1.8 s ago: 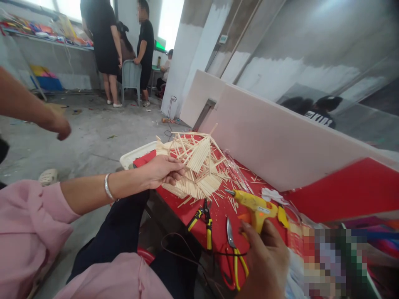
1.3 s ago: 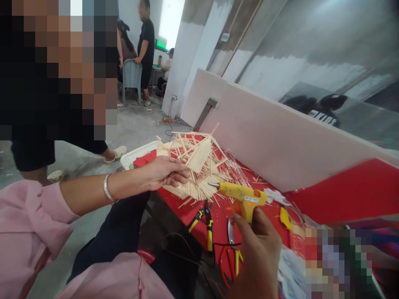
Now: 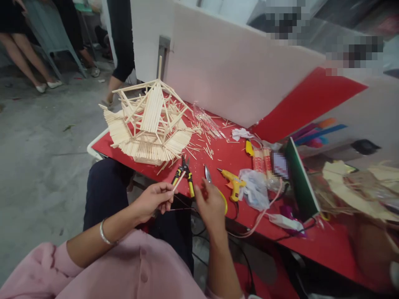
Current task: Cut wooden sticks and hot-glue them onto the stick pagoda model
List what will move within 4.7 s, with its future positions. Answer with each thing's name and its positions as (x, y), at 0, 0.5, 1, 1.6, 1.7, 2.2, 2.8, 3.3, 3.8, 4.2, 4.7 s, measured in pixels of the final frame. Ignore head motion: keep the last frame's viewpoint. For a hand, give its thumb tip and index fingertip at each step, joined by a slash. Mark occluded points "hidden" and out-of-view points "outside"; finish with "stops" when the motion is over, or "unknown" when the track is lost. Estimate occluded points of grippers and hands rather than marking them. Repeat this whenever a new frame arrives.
black and yellow cutting pliers: (184, 173) (185, 176) (220, 171) (214, 176) (212, 177) (209, 180) (203, 180) (200, 182) stops
thin wooden stick: (178, 182) (174, 176) (141, 124) (147, 124) (148, 124) (147, 120) (148, 117) stops
left hand: (178, 192)/(175, 193) (172, 181)/(168, 188) (135, 134)/(135, 143) (141, 129)/(146, 133) (141, 129)/(146, 134) (141, 125)/(142, 135) (141, 125)/(143, 132) (142, 126)/(142, 133) (142, 126)/(143, 134) stops
right hand: (199, 186)/(204, 178) (180, 192)/(193, 175) (234, 186)/(217, 172) (215, 192)/(210, 175) (214, 192)/(208, 175) (213, 194)/(204, 177) (212, 193)/(200, 178) (214, 189)/(196, 180) (207, 196)/(195, 182) (203, 198)/(194, 182) (204, 199)/(194, 182)

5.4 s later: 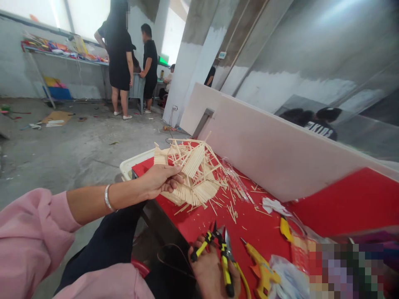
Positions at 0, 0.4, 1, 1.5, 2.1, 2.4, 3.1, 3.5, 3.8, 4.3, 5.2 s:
black and yellow cutting pliers: (214, 243) (218, 246) (204, 223) (206, 227) stops
thin wooden stick: (186, 162) (200, 230) (211, 220) (218, 214) stops
left hand: (180, 169)/(182, 176) (192, 232)/(183, 244) unknown
right hand: (224, 263)/(210, 239) (228, 254)/(214, 246) (221, 236)/(219, 223) (232, 195)/(232, 195) (228, 189)/(225, 190) (225, 187)/(226, 188) (231, 193)/(230, 193) (226, 192)/(224, 192) (226, 194)/(224, 193) (222, 190)/(221, 189) (222, 196)/(221, 193)

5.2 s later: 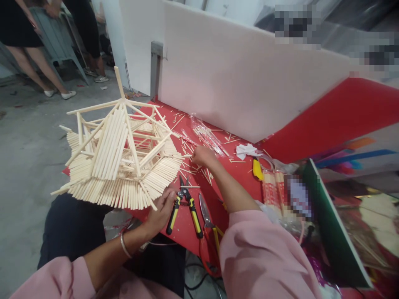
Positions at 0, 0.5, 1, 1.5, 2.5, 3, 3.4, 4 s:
short wooden stick: (191, 157) (200, 190) (87, 224) (81, 171) (85, 166) (90, 165) (87, 164) (87, 163)
left hand: (173, 193)/(178, 194) (182, 240)/(190, 244) (69, 244)/(92, 240) (83, 176)/(84, 197) (90, 171)/(88, 190) (93, 169)/(89, 190) (91, 170)/(87, 191) (91, 170)/(87, 193)
right hand: (193, 161)/(193, 158) (196, 192)/(200, 191) (84, 220)/(101, 215) (123, 240)/(133, 237) (143, 259)/(151, 260) (147, 257)/(155, 259) (146, 254)/(153, 256) (148, 259)/(155, 260)

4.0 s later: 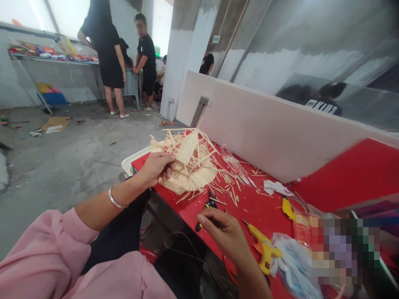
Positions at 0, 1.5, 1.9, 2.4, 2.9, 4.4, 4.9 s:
black and yellow cutting pliers: (210, 205) (210, 207) (223, 212) (212, 228) (202, 226) (197, 226) (193, 227)
short wooden stick: (177, 153) (199, 209) (201, 203) (208, 204) (208, 207) (207, 208) (201, 208)
left hand: (175, 158)/(175, 167) (204, 211)/(200, 210) (206, 205)/(202, 203) (210, 205)/(211, 203) (212, 208)/(215, 205) (207, 209)/(212, 206) (201, 210)/(206, 205)
right hand: (199, 217)/(199, 225) (199, 220)/(221, 212) (236, 221)/(217, 215) (209, 245)/(201, 227) (189, 238)/(215, 219) (187, 240)/(208, 217) (185, 245)/(199, 218)

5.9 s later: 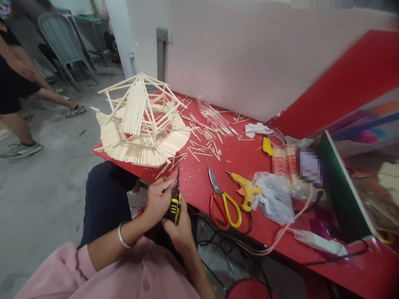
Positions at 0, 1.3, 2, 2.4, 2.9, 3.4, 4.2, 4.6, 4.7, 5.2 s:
black and yellow cutting pliers: (175, 200) (179, 203) (183, 202) (178, 199) (187, 198) (189, 172) stops
scissors with red and yellow handles: (220, 195) (220, 195) (220, 195) (220, 195) (220, 195) (220, 195) (223, 197) (190, 210) (184, 207) (177, 205)
left hand: (174, 183)/(180, 176) (170, 185)/(182, 182) (171, 184)/(178, 180) (174, 183)/(177, 178) (176, 182)/(180, 178) (175, 179)/(177, 186) (173, 181)/(175, 177) (175, 185)/(177, 179) (175, 187)/(177, 182) (176, 188)/(175, 189)
right hand: (165, 219)/(173, 192) (169, 227)/(170, 200) (170, 222)/(171, 198) (167, 218)/(177, 193) (175, 208)/(180, 194) (194, 187)/(204, 178) (221, 203)/(233, 193) (184, 216)/(194, 197) (176, 212)/(186, 193) (169, 209)/(181, 190)

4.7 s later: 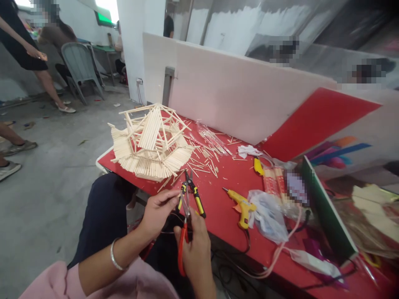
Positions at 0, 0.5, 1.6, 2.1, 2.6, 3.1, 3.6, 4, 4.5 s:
scissors with red and yellow handles: (187, 219) (181, 216) (181, 215) (183, 217) (219, 216) (216, 228) hidden hidden hidden
short wooden stick: (179, 194) (175, 198) (175, 198) (174, 193) (171, 196) (168, 198) (137, 168) (130, 146) (135, 140)
left hand: (180, 198)/(181, 195) (181, 200)/(179, 201) (181, 201)/(179, 200) (177, 196)/(175, 194) (174, 196)/(174, 199) (165, 197)/(164, 208) (136, 168)/(138, 180) (129, 146)/(129, 159) (134, 140)/(135, 155)
right hand: (179, 225)/(188, 207) (172, 221)/(184, 203) (172, 222)/(182, 204) (175, 220)/(184, 206) (213, 220)/(223, 214) (174, 196)/(171, 188) (143, 143)/(149, 150) (150, 133)/(152, 135) (145, 132)/(146, 131)

